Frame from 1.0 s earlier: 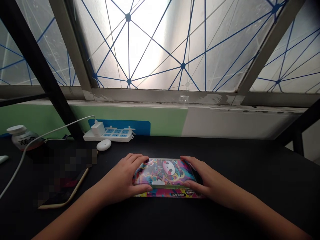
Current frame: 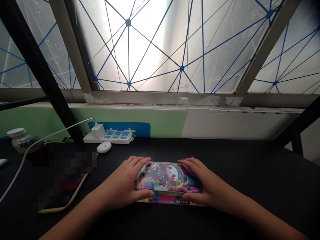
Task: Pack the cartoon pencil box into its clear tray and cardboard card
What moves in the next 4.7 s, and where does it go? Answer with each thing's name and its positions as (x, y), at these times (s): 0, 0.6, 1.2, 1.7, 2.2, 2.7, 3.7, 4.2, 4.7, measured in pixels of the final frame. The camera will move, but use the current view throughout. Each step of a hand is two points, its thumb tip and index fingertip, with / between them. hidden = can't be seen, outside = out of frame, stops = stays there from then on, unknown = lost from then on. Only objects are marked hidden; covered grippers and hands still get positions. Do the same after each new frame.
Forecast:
green cartoon pencil box: (166, 178) (165, 177) (164, 167) (160, 167) (156, 167) (153, 167) stops
clear plastic tray: (169, 180) (167, 179) (166, 170) (160, 169) (154, 167) (148, 166) stops
printed cardboard backing card: (170, 199) (168, 195) (165, 157) (167, 169) (171, 168) (187, 168) (203, 167) (213, 166) (196, 176)
left hand: (151, 193)/(153, 161) (150, 190)/(152, 157) (145, 168)/(145, 150) (151, 186)/(154, 171) (153, 185)/(146, 153) (153, 184)/(146, 153) (156, 181)/(154, 158) (158, 184)/(155, 158) (140, 162)/(143, 153)
right hand: (183, 196)/(177, 162) (187, 192)/(181, 158) (191, 177)/(189, 157) (187, 183)/(178, 170) (182, 193)/(174, 166) (203, 182)/(194, 165) (179, 189)/(172, 161) (202, 174)/(183, 160) unknown

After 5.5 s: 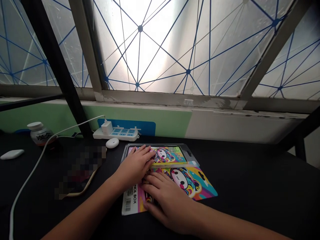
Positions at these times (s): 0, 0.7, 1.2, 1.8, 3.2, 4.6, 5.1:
green cartoon pencil box: (157, 156) (160, 154) (160, 155) (158, 153) (177, 200) (171, 192) (166, 191)
printed cardboard backing card: (167, 189) (169, 169) stops
left hand: (153, 159)/(157, 154) (148, 156)/(143, 144) (146, 150)/(142, 140) (142, 153)/(141, 137) (132, 217)/(132, 169) (135, 201)/(135, 170) (133, 205)/(132, 165)
right hand: (146, 206)/(139, 193) (176, 154)/(174, 147) (174, 161)/(176, 148) (177, 162)/(175, 147) (206, 169)/(198, 173) (192, 179)/(192, 179) (161, 180)/(165, 179)

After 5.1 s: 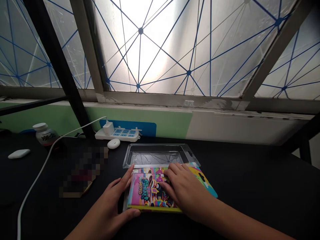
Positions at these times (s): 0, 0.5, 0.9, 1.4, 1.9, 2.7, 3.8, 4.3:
green cartoon pencil box: (165, 192) (165, 187) (166, 192) (170, 187) (171, 166) (160, 154) (158, 162) (158, 162)
printed cardboard backing card: (169, 175) (169, 175) (169, 175) (169, 175) (169, 175) (169, 175) (172, 195) (174, 198)
left hand: (133, 206)/(132, 167) (133, 200)/(134, 170) (134, 200)/(136, 173) (125, 198)/(132, 170) (148, 183)/(137, 151) (144, 155)/(143, 148) stops
right hand: (161, 182)/(164, 181) (164, 179)/(166, 172) outside/(181, 211) (204, 199)/(195, 172) (198, 182)/(194, 156) (182, 161)/(175, 149) (168, 207)/(161, 187) (170, 183)/(175, 179)

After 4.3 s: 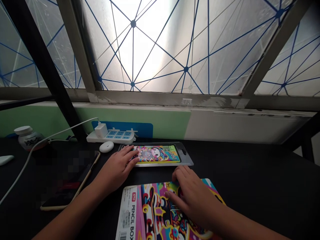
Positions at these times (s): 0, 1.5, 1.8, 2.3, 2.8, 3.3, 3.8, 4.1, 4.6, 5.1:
green cartoon pencil box: (154, 155) (154, 155) (154, 155) (154, 155) (154, 155) (154, 155) hidden hidden hidden (164, 167)
clear plastic tray: (155, 155) (155, 155) (155, 155) (155, 155) (155, 155) (155, 155) hidden hidden hidden (164, 168)
printed cardboard backing card: (171, 211) (216, 174) (213, 172) (216, 171) (213, 174) (211, 178) (170, 173) (176, 173) (175, 176) (163, 179)
left hand: (137, 157)/(139, 152) (139, 164)/(141, 151) (139, 165)/(141, 153) (138, 166)/(140, 154) (141, 169)/(143, 155) (132, 156)/(129, 138) (124, 149)/(123, 138) (132, 154)/(132, 149) (136, 153)/(133, 150) (119, 145)/(126, 158)
right hand: (167, 190)/(173, 186) (194, 159)/(199, 163) (193, 156)/(195, 160) (195, 157)/(198, 157) (187, 159)/(192, 159) (185, 161)/(187, 159) (147, 157)/(156, 155) (188, 158)/(189, 157) (199, 164)/(200, 160) (204, 178)/(213, 181)

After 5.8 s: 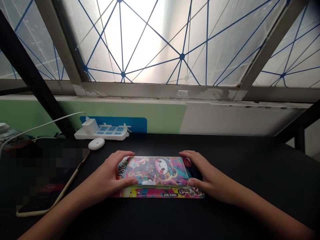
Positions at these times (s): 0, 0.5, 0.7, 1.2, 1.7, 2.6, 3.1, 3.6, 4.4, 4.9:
green cartoon pencil box: (155, 171) (158, 172) (157, 174) (159, 169) hidden hidden (143, 173) stops
clear plastic tray: (158, 174) (162, 173) (160, 174) (160, 171) hidden hidden (139, 169) stops
printed cardboard backing card: (159, 192) (162, 153) (159, 154) (159, 159) (156, 169) (169, 169) (193, 170) (203, 171) (200, 215) (151, 193)
left hand: (136, 177)/(136, 155) (137, 182)/(139, 152) (131, 168)/(123, 134) (134, 178)/(132, 162) (130, 184)/(140, 167) (139, 181)/(136, 152) (139, 179)/(137, 152) (150, 180)/(150, 157) (131, 156)/(132, 147) (138, 157)/(138, 147)
right hand: (185, 181)/(179, 154) (188, 170)/(186, 151) (191, 178)/(190, 155) (192, 177)/(186, 165) (186, 194)/(174, 166) (183, 209)/(175, 162) (194, 193)/(189, 161) (177, 194)/(166, 166) (172, 226)/(151, 204) (123, 220)/(118, 189)

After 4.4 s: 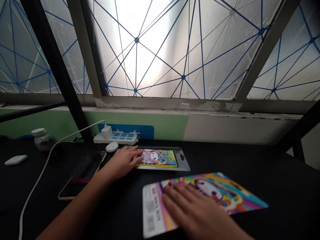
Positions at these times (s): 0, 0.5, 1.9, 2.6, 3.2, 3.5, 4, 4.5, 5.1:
green cartoon pencil box: (151, 158) (151, 158) (156, 157) (156, 154) (166, 198) (171, 202) (171, 195) (171, 197) (163, 197)
printed cardboard backing card: (200, 201) (161, 185) (159, 174) stops
left hand: (143, 158)/(143, 151) (149, 158)/(148, 151) (147, 157)/(146, 144) (143, 159)/(142, 147) (137, 214)/(143, 185) (134, 212)/(137, 172) (136, 203)/(136, 176) (140, 199)/(140, 191) (136, 212)/(132, 168)
right hand: (178, 211)/(162, 194) (141, 204)/(135, 183) (170, 159)/(174, 151) (178, 163)/(175, 154) (199, 216)/(189, 192) (201, 193)/(193, 183) (212, 201)/(199, 185) (200, 185)/(194, 177) (164, 183)/(166, 180)

